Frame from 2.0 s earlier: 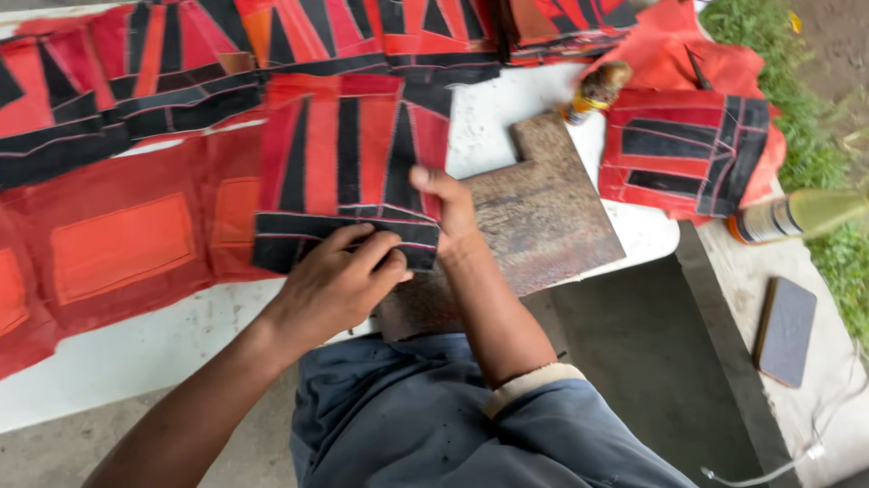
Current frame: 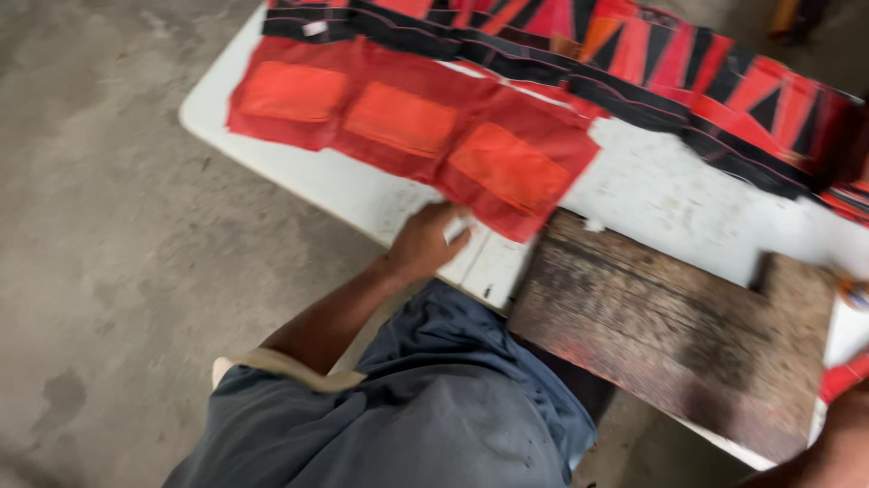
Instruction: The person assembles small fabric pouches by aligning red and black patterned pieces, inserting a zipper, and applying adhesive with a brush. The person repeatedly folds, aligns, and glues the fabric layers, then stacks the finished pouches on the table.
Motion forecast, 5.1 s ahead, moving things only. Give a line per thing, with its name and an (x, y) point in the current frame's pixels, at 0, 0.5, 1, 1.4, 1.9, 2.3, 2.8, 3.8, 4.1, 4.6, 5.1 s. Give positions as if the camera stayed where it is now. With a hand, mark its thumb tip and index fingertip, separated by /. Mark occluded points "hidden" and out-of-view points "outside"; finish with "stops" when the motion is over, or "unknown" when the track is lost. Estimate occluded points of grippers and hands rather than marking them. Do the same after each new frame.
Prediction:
stack of red pocket linings: (293, 92) (261, 64) (250, 57) (230, 53) outside (365, 90) (368, 89) (374, 101) (369, 95) stops
stack of red pocket linings: (516, 163) (516, 163) (516, 163) (516, 163) (516, 163) (499, 141) (519, 127) (558, 123) (553, 137) (648, 135) (426, 55)
left hand: (470, 230)/(465, 212) (251, 64)/(216, 49) (226, 48)/(214, 55) (194, 43)/(186, 22) outside (334, 86)/(307, 67) (343, 99)/(323, 75) (343, 95)/(311, 60) (412, 129)/(419, 119) (447, 59)/(470, 60) (313, 43)/(310, 17)

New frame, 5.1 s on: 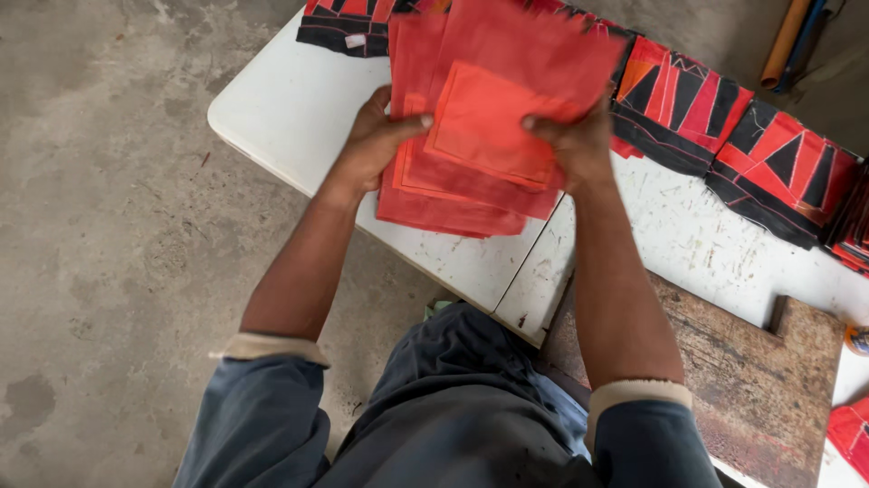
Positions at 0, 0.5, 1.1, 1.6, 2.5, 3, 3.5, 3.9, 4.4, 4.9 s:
stack of red pocket linings: (496, 115) (475, 170) (647, 175) (679, 216) stops
rusty L-shaped metal plate: (706, 380) (706, 380) (706, 380) (689, 377) (572, 331) (520, 278) (460, 237) (416, 196) (376, 148) (354, 171)
left hand: (427, 119)/(413, 86) (453, 176)/(426, 164) (669, 165)/(694, 109) (669, 286)/(647, 262) (549, 241)/(552, 211) (518, 185)/(503, 149) (477, 150)/(461, 123) (421, 119)/(402, 94) (343, 117)/(315, 96) (468, 126)/(446, 101)
right hand: (525, 124)/(575, 65) (507, 246)/(542, 195) (781, 385)/(840, 379) (808, 467)/(864, 481) (656, 410)/(716, 398) (593, 368)/(623, 333) (526, 330)/(548, 299) (482, 280)/(503, 255) (438, 223)/(464, 200) (649, 267)/(662, 250)

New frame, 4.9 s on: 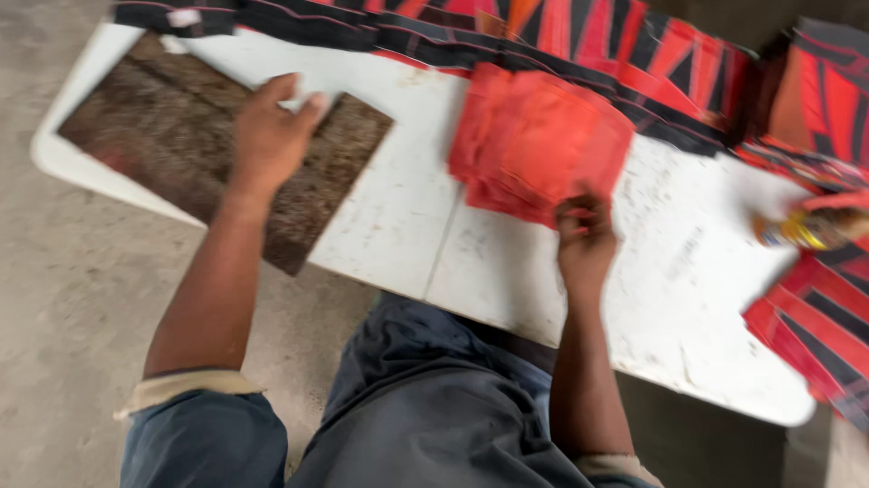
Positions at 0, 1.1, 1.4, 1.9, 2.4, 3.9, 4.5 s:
red and black patchwork panel: (821, 325) (821, 325) (821, 325) (821, 325) outside (544, 257) (556, 272)
stack of red pocket linings: (540, 144) (669, 210) (653, 219) (676, 186) (673, 162) (673, 162) (684, 155)
left hand: (328, 108)/(300, 81) (639, 190)/(629, 127) (651, 189)/(621, 164) (683, 163)/(735, 114) (662, 150)/(690, 92) (495, 240)/(479, 212) (665, 133)/(639, 103)
right hand: (558, 217)/(567, 196) (710, 285)/(747, 273) (701, 283)/(735, 270) (742, 337)/(793, 340) (864, 375)/outside (652, 255)/(688, 231) (621, 227)/(649, 211)

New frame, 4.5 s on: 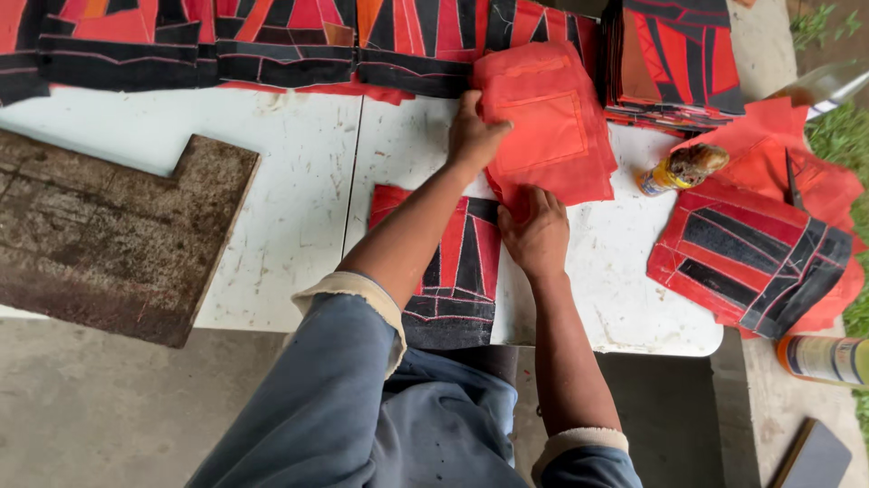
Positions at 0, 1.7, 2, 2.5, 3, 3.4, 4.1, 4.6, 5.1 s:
red and black patchwork panel: (441, 268) (441, 268) (441, 268) (441, 268) (382, 248) (386, 239) (422, 227) stops
stack of red pocket linings: (546, 125) (532, 135) stops
red lining with black zipper: hidden (490, 144) (414, 230) (404, 204) (511, 258) (615, 327) (486, 335) (431, 320) (408, 299)
left hand: (515, 108)/(486, 83) (413, 98)/(412, 83) (386, 208)/(385, 185) (368, 203)/(360, 172) (351, 253)/(348, 233) (399, 267)/(386, 206) (488, 292)/(486, 244) (385, 302)/(391, 283) (382, 273)/(391, 248)
right hand: (502, 209)/(524, 187) (569, 214)/(551, 178) (465, 257)/(478, 233) (467, 254)/(485, 227) (587, 280)/(614, 234) (685, 356)/(733, 298) (546, 274)/(539, 210) (506, 333)/(519, 265) (483, 286)/(491, 258)

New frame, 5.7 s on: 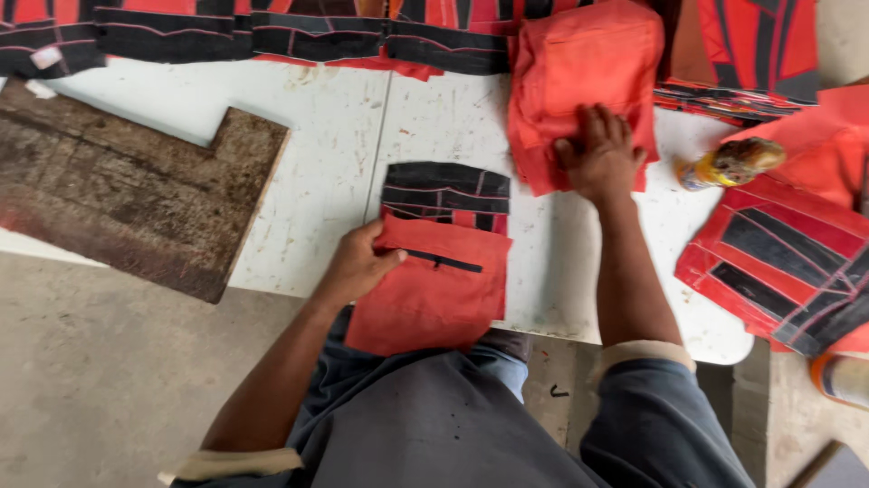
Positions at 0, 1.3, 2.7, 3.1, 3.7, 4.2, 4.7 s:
red and black patchwork panel: (447, 201) (447, 201) (447, 201) (447, 201) (447, 201) (447, 201) (420, 191)
stack of red pocket linings: (584, 92) (575, 108) stops
red lining with black zipper: (432, 282) (409, 227) (406, 222) (406, 221) (405, 222) (408, 226) (558, 262)
left hand: (403, 252)/(402, 230) (359, 171)/(349, 163) (356, 152)/(346, 155) (357, 151)/(347, 152) (352, 134)/(341, 157) (348, 142)/(341, 135) (383, 166)/(372, 156)
right hand: (555, 140)/(586, 102) (459, 174)/(477, 149) (459, 170)/(477, 147) (459, 165)/(477, 147) (461, 165)/(479, 147) (479, 179)/(488, 166) (642, 273)/(645, 270)

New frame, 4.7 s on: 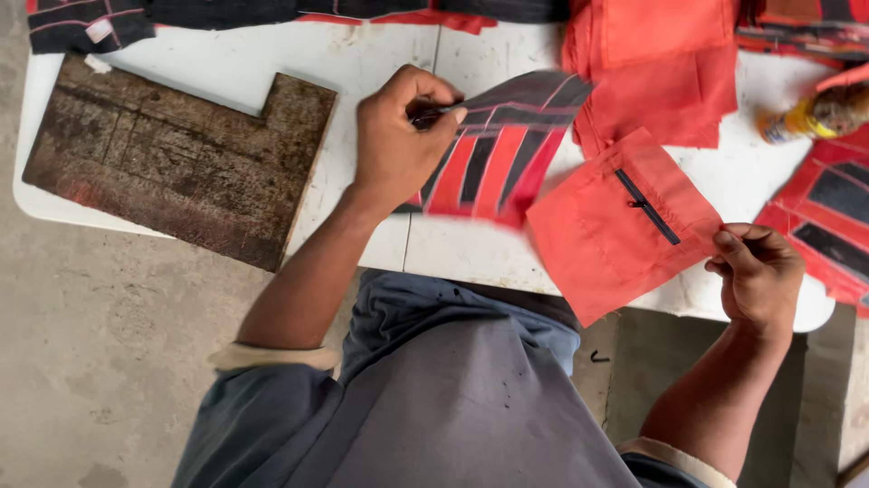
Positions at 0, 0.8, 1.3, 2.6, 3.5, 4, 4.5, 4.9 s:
red and black patchwork panel: (492, 149) (481, 198) (503, 221) (490, 129) (493, 113) stops
red lining with black zipper: (625, 224) (659, 251) (766, 236) (481, 211) (493, 196) (486, 197) stops
left hand: (456, 123)/(446, 112) (488, 289)/(518, 275) (467, 143)/(475, 126) (432, 140)/(422, 116) (437, 124)/(424, 112) stops
right hand: (723, 233)/(726, 229) (759, 274)/(766, 274) (836, 308)/(845, 312) (552, 149)/(575, 128) (555, 126)/(563, 123) (557, 131)/(561, 131) (557, 125)/(562, 113) (558, 126)/(565, 119)

